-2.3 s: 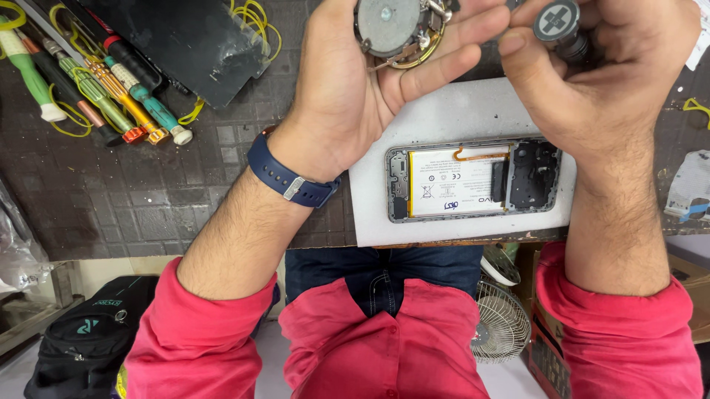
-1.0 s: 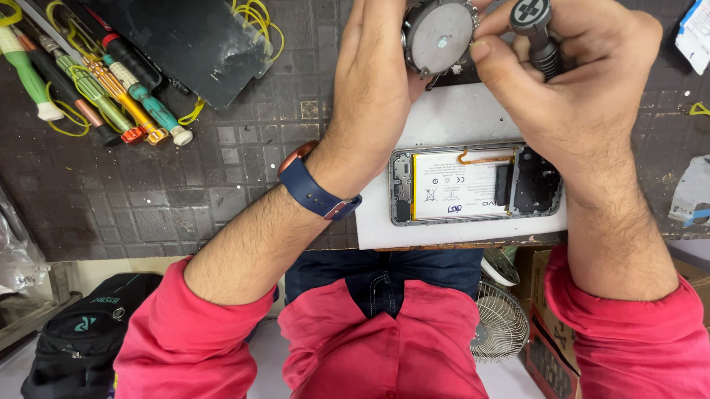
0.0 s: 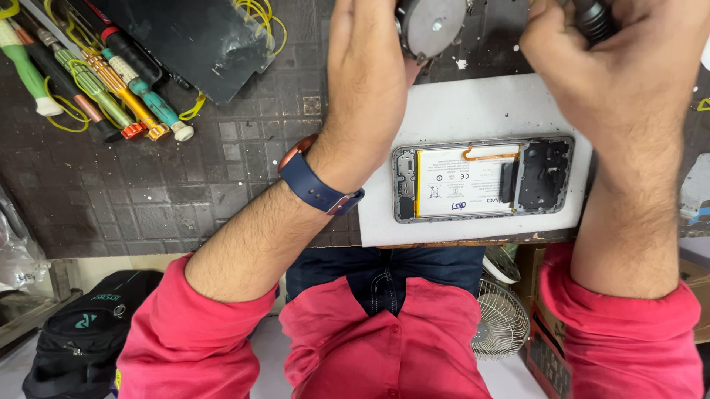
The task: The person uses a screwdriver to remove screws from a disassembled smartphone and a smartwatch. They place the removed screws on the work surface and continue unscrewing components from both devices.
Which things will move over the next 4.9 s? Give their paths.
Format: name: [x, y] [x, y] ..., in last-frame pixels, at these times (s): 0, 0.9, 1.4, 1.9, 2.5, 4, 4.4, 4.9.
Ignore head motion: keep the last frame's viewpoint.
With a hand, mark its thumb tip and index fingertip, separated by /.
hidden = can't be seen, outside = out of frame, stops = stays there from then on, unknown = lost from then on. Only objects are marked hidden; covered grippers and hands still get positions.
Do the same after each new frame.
dark gray precision screwdriver: [593, 19] [591, 13] [570, 81] [539, 97] [577, 89] [557, 73] [552, 69] [566, 26]
round metal speaker magnet: [433, 22] [414, 19] [423, 35] [432, 40] [460, 52] [464, 51] [465, 48] [447, 33]
left hand: [404, 17]/outside outside outside outside outside [426, 9]/[469, 2] [434, 9]/[474, 0] outside
right hand: [559, 21]/[562, 33] [576, 23]/[573, 17] [540, 41]/[554, 32] [501, 60]/[508, 53] [527, 60]/[542, 46] [508, 59]/[529, 47] [512, 52]/[530, 53] [556, 33]/[557, 26]

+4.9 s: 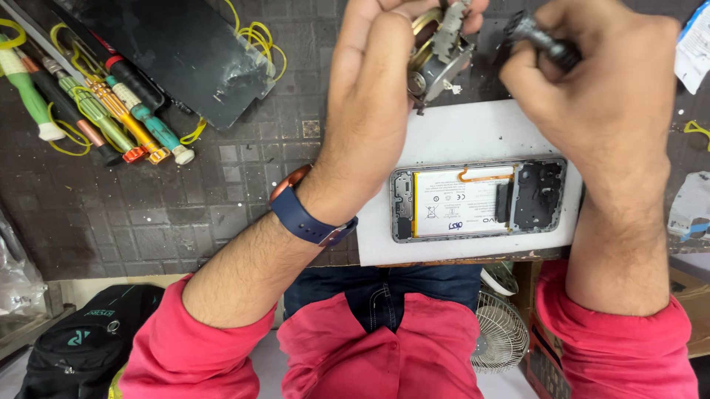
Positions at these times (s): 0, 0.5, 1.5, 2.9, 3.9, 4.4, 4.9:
dark gray precision screwdriver: [552, 47] [568, 37] outside outside [440, 253] [433, 250] [454, 188]
round metal speaker magnet: [439, 55] [426, 46] [415, 17] outside hidden hidden [262, 51]
left hand: [399, 15]/[441, 8] outside/[431, 0] outside outside [350, 147]/[307, 97] [337, 136]/[295, 87] [381, 57]/[351, 17]
right hand: [543, 53]/[544, 47] [555, 48]/[555, 40] outside outside [424, 264]/[461, 204] [416, 267]/[457, 199] [421, 196]/[491, 146]

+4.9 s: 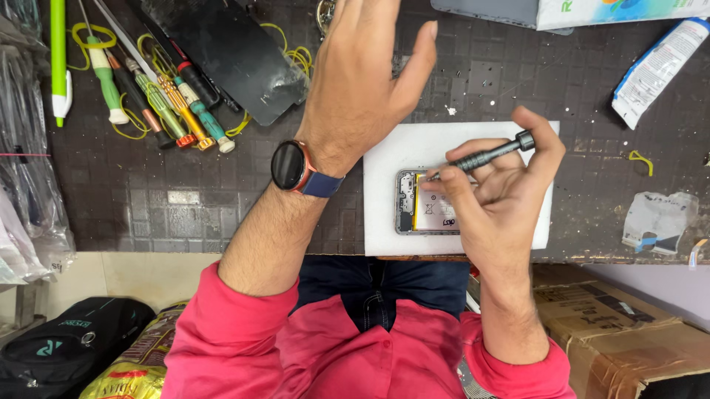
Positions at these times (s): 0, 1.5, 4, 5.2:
dark gray precision screwdriver: [479, 160] [468, 172] [414, 192] [414, 188]
left hand: [429, 30]/outside [465, 53]/[469, 29] unknown
right hand: [448, 168]/[515, 121] [440, 175]/[510, 141] [418, 197]/[417, 169] [394, 210]/[409, 185]

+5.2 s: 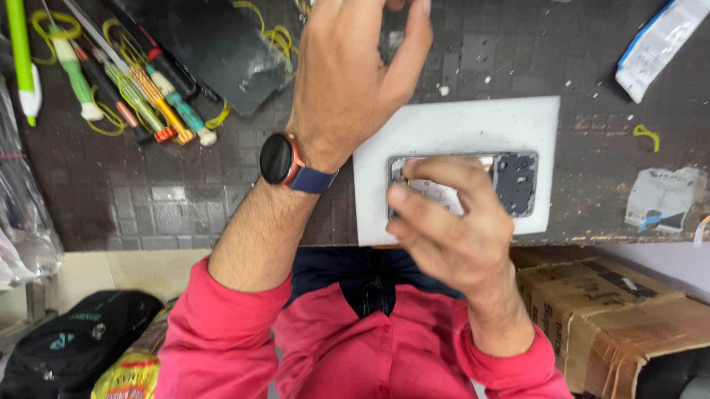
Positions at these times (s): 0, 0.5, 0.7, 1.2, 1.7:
dark gray precision screwdriver: [406, 191] [416, 192] [416, 197] [411, 186] [573, 44]
left hand: [424, 8]/outside [429, 15]/[424, 1] [426, 25]/[430, 7] [429, 30]/[434, 17] [429, 29]/[437, 11]
right hand: [388, 212]/[400, 188] [410, 206]/[421, 195] [404, 203]/[406, 197] [413, 192]/[425, 170] [555, 43]/[623, 35]

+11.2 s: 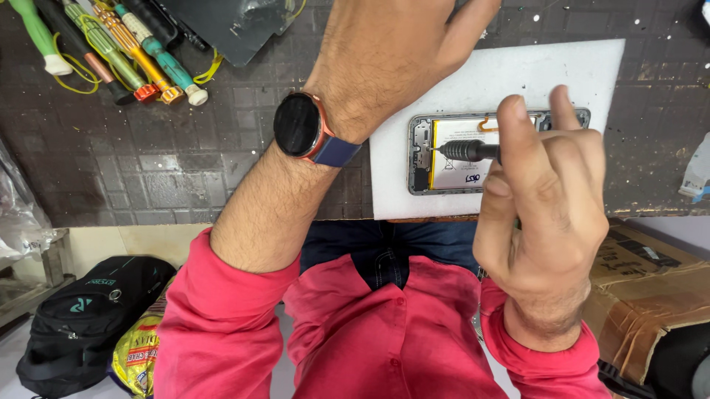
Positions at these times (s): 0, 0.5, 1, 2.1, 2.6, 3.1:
dark gray precision screwdriver: [475, 151] [470, 161] [453, 162] [454, 164] [629, 112] outside
right hand: [504, 168]/[507, 110] [487, 174]/[518, 117] [450, 176]/[481, 153] [434, 174]/[460, 164] [580, 96]/outside [591, 2]/outside

